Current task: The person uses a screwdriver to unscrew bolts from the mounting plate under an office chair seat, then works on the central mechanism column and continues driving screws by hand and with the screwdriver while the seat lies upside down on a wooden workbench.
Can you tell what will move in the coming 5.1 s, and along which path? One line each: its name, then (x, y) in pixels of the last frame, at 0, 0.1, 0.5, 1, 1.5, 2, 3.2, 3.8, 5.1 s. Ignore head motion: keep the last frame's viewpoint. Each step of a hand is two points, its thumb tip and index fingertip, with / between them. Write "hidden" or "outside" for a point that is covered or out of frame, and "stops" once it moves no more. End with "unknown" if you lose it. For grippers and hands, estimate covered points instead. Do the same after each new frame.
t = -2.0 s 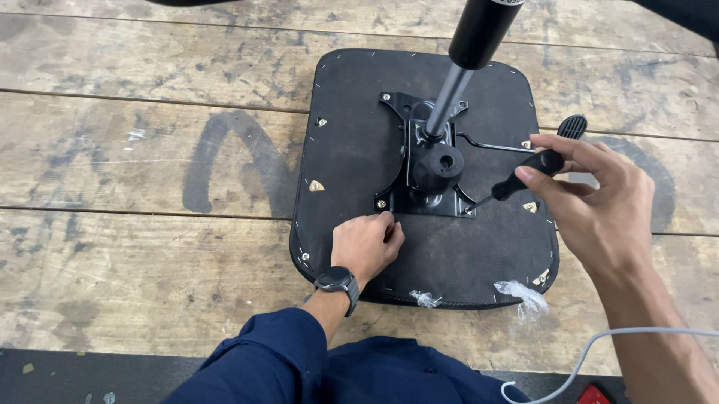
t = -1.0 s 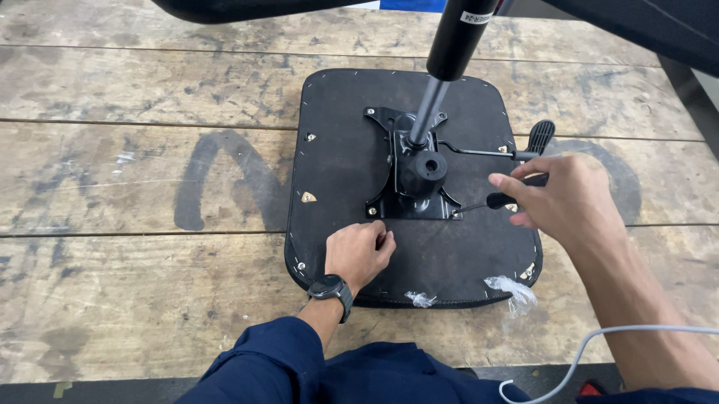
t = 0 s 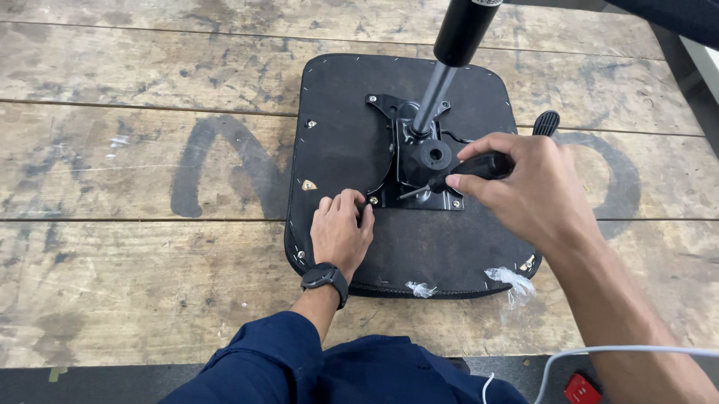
black-handled screwdriver: (463, 173) (457, 171) (436, 172) (425, 171) (415, 166) (409, 160) (404, 156) (407, 162) (404, 169)
right hand: (457, 185)/(466, 160) (449, 184)/(456, 160) (423, 184)/(430, 162) (417, 183)/(423, 162) (402, 147)/(426, 157) (402, 164)/(409, 142) (411, 172)/(401, 150) (405, 143)/(416, 148) (406, 162)/(410, 155)

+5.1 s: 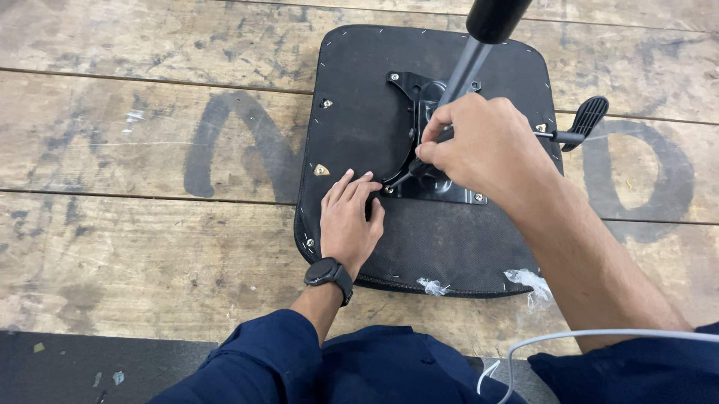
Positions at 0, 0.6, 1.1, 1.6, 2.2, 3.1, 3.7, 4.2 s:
right hand: (426, 154)/(431, 146) (416, 133)/(439, 155) (404, 165)/(411, 146) (418, 161)/(425, 147) (412, 137)/(432, 158) (410, 164)/(412, 148) (418, 171)/(419, 149) (411, 141)/(440, 167)

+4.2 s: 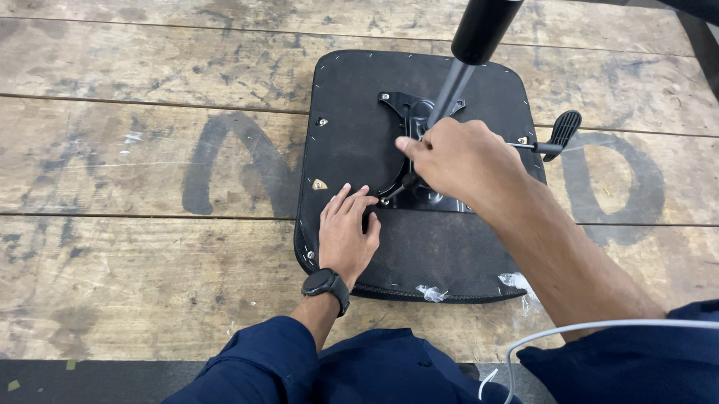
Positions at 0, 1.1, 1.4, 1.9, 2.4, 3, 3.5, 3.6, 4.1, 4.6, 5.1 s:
black-handled screwdriver: (412, 176) (411, 174) (407, 174) (407, 162) (409, 164) (414, 179) (412, 172) (412, 170) (412, 176) (411, 166) (409, 177)
right hand: (407, 151)/(434, 176) (410, 151)/(424, 170) (410, 162)/(411, 164) (416, 177)/(398, 157) (429, 178)/(399, 163) (420, 171)/(424, 172) (416, 181)/(415, 162) (424, 182)/(413, 160) (403, 156)/(428, 175) (419, 181)/(414, 155) (408, 157)/(425, 170)

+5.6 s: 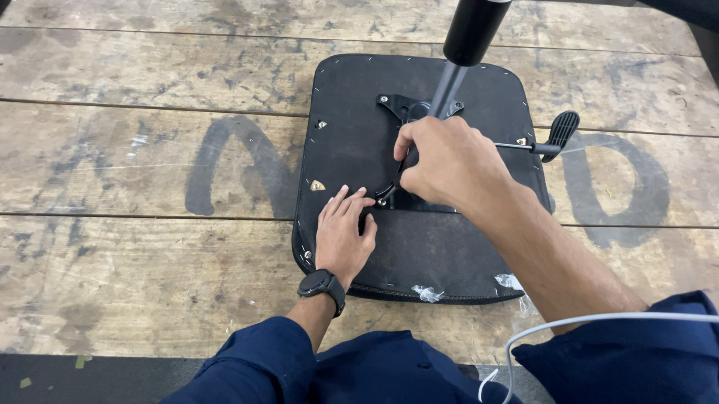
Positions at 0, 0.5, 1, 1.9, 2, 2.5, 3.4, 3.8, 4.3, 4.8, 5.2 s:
black-handled screwdriver: (408, 164) (405, 177) (408, 166) (408, 160) (405, 160) (404, 173) (408, 167) (420, 163) (432, 163) (419, 150) (399, 147)
left hand: (368, 218)/(370, 202) (368, 218)/(369, 202) (368, 218)/(370, 202) (368, 218)/(370, 202) (368, 218)/(370, 202) (368, 218)/(370, 202) (368, 216)/(370, 200) (416, 211)/(406, 167) (418, 191)/(445, 135) (429, 169)/(429, 122) (419, 159)/(399, 117)
right hand: (412, 180)/(404, 159) (405, 160)/(409, 164) (421, 178)/(396, 160) (421, 175)/(395, 154) (407, 179)/(395, 155) (404, 166)/(407, 157) (402, 175)/(406, 152) (401, 162)/(428, 138) (450, 140)/(444, 146) (432, 226)/(431, 241) (428, 229)/(432, 244)

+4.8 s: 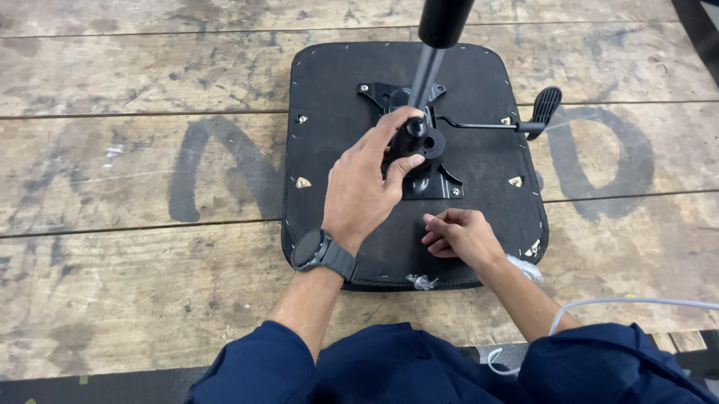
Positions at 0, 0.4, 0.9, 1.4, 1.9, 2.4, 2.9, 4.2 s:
black-handled screwdriver: (407, 139) (386, 137) (373, 129) (378, 134) (367, 134) (371, 140) (371, 150) (358, 149)
left hand: (419, 158)/(415, 110) (408, 148)/(384, 107) (396, 129)/(390, 82) (404, 132)/(400, 102) (395, 127)/(370, 108) (412, 126)/(398, 119) (383, 118)/(391, 124) (359, 108)/(373, 132)

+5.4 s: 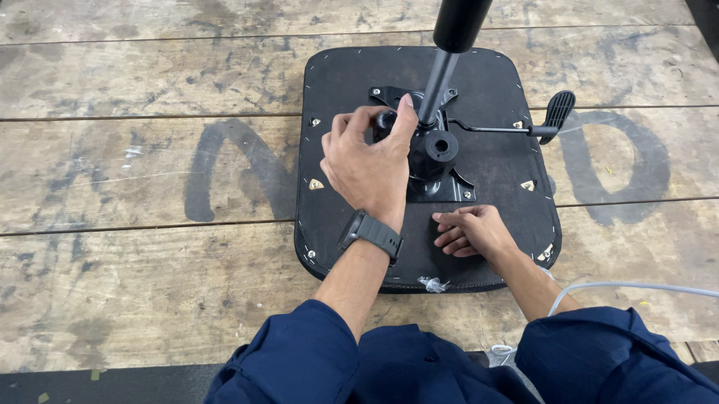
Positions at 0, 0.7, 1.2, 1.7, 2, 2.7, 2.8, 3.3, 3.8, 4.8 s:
black-handled screwdriver: (384, 127) (381, 129) (392, 151) (393, 147) (389, 146) (386, 151) (386, 148) (374, 139) (384, 134) (297, 92)
left hand: (410, 106)/(390, 126) (413, 102)/(407, 118) (409, 112)/(417, 112) (403, 105)/(413, 105) (392, 104)/(410, 113) (396, 116)/(409, 118) (397, 122)/(407, 112) (398, 137)/(393, 109) (415, 138)/(403, 105) (308, 72)/(286, 50)

